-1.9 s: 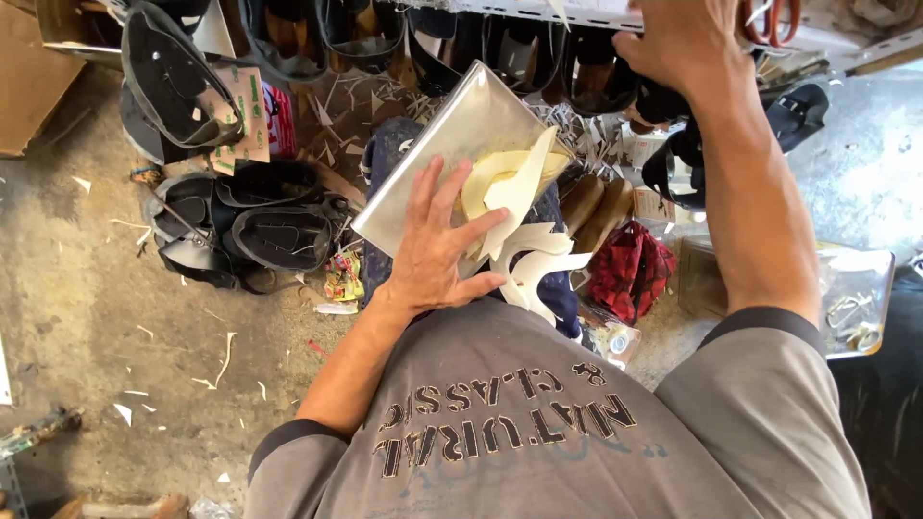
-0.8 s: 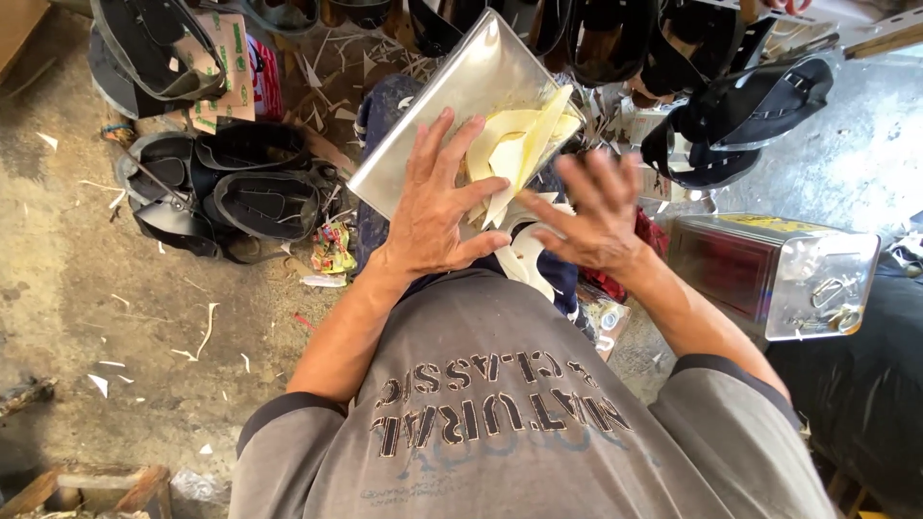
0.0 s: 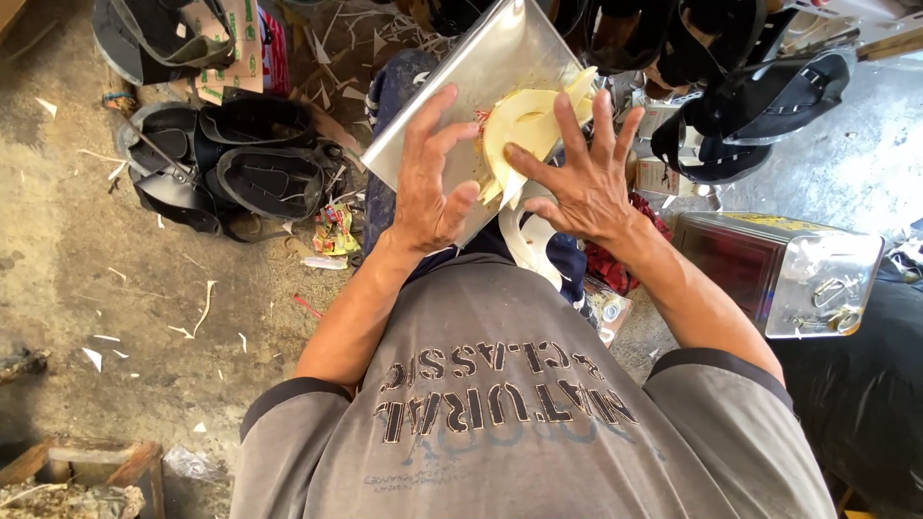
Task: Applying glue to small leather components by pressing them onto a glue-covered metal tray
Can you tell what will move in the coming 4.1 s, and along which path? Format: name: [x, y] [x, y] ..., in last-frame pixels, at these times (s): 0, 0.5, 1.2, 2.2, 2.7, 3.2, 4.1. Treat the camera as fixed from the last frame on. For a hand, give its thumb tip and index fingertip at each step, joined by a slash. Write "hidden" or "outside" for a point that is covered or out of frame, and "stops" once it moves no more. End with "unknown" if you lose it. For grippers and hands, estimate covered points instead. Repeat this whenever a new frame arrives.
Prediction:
cream wing-shaped leather piece: [534, 136] [536, 134] [537, 133] [531, 127] [541, 115] stops
left hand: [470, 188]/[473, 126] [463, 184]/[470, 122] [450, 187]/[460, 126] [512, 201]/[520, 164] [524, 196]/[523, 156] [523, 193]/[531, 155] [522, 186]/[526, 154]
right hand: [520, 212]/[508, 148] [499, 239]/[503, 188] [530, 157]/[532, 177] [599, 64]/[607, 31] unknown

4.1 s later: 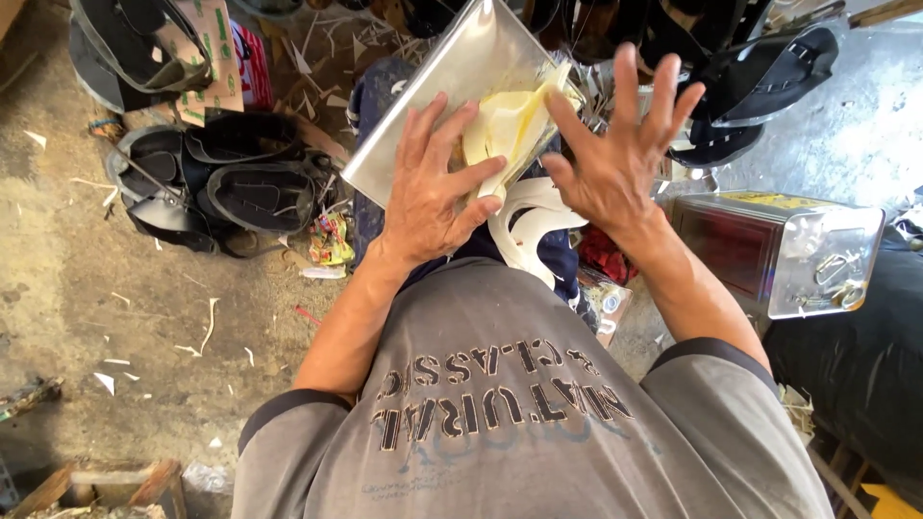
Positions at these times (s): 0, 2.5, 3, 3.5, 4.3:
curved cream leather strip: hidden [486, 123] [495, 107] stops
left hand: [500, 203]/[504, 168] [443, 194]/[446, 137] [475, 186]/[470, 127] [473, 185]/[473, 133] [476, 186]/[478, 139]
right hand: [535, 171]/[540, 97] [504, 242]/[507, 203] unknown

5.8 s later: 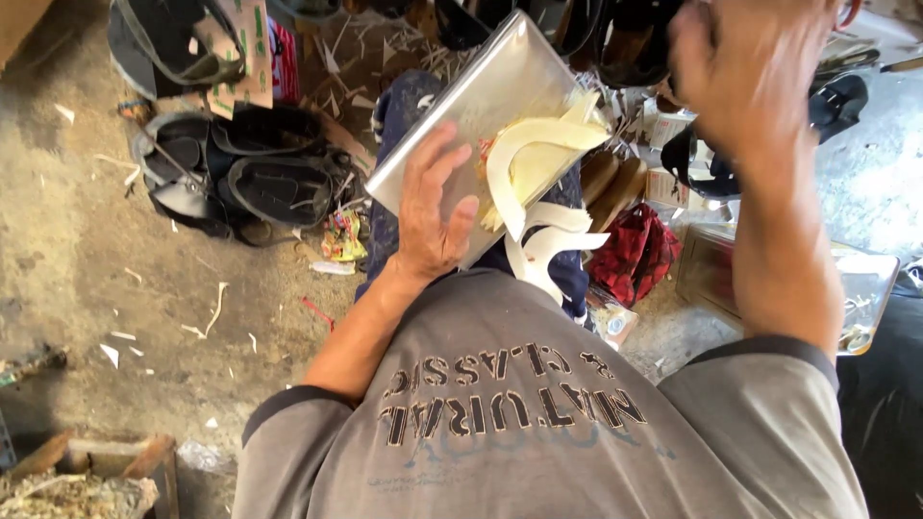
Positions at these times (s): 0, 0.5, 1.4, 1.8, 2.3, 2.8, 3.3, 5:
curved cream leather strip: [518, 136] [513, 133] [516, 135] [523, 132] [523, 135] [518, 136] [526, 162] [527, 124]
left hand: [469, 199]/[466, 149] [471, 194]/[466, 144] [470, 194]/[466, 141] [472, 195]/[470, 143] [469, 196]/[467, 146] [465, 198]/[466, 147] [460, 199]/[460, 148] [503, 194]/[499, 146]

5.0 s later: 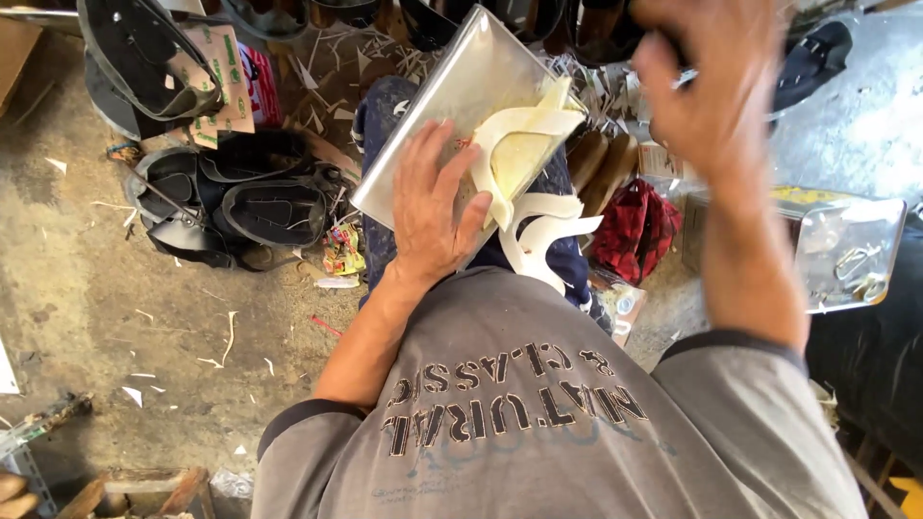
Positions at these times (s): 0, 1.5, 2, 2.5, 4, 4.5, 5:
left hand: [485, 196]/[476, 148] [456, 198]/[439, 151] [463, 198]/[443, 148] [463, 192]/[445, 145] [467, 189]/[455, 139] [462, 183]/[450, 138] [468, 189]/[454, 147]

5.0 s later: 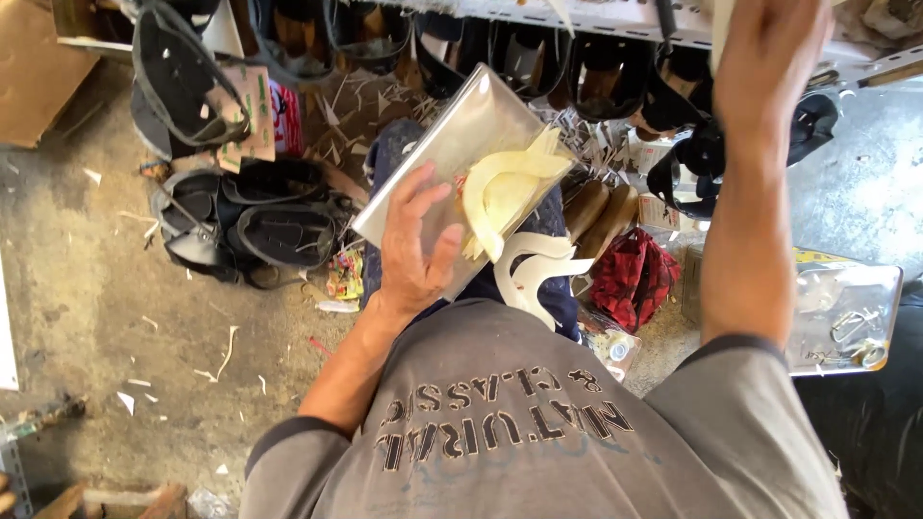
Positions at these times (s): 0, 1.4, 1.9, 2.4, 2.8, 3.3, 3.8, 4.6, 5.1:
cream wing-shaped leather piece: hidden [472, 173] [521, 166] [515, 182] [514, 195] [512, 190] [503, 194] stops
left hand: [455, 227]/[445, 188] [456, 185]/[467, 165] [519, 184]/[515, 162] [505, 275]/[505, 206] [504, 282]/[506, 217] [502, 277]/[503, 216] [473, 269]/[459, 193] [446, 259]/[434, 183] [444, 256]/[434, 183]

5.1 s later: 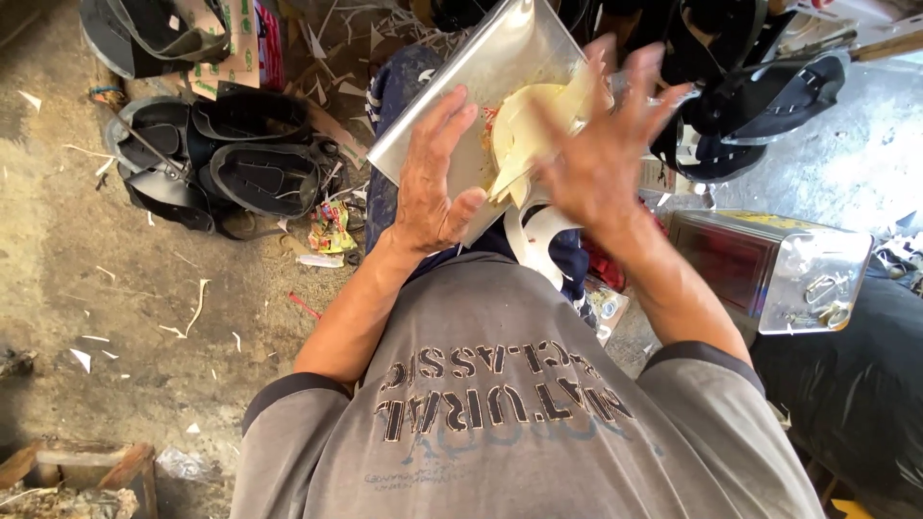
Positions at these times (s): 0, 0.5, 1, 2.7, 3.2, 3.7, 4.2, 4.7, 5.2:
left hand: [478, 195]/[470, 112] [474, 193]/[466, 114] [466, 194]/[460, 118] [525, 215]/[531, 158] [529, 219]/[517, 140] [525, 213]/[516, 166] stops
right hand: [531, 150]/[554, 78] [485, 224]/[502, 151] [588, 124]/[586, 141] [626, 44]/outside unknown

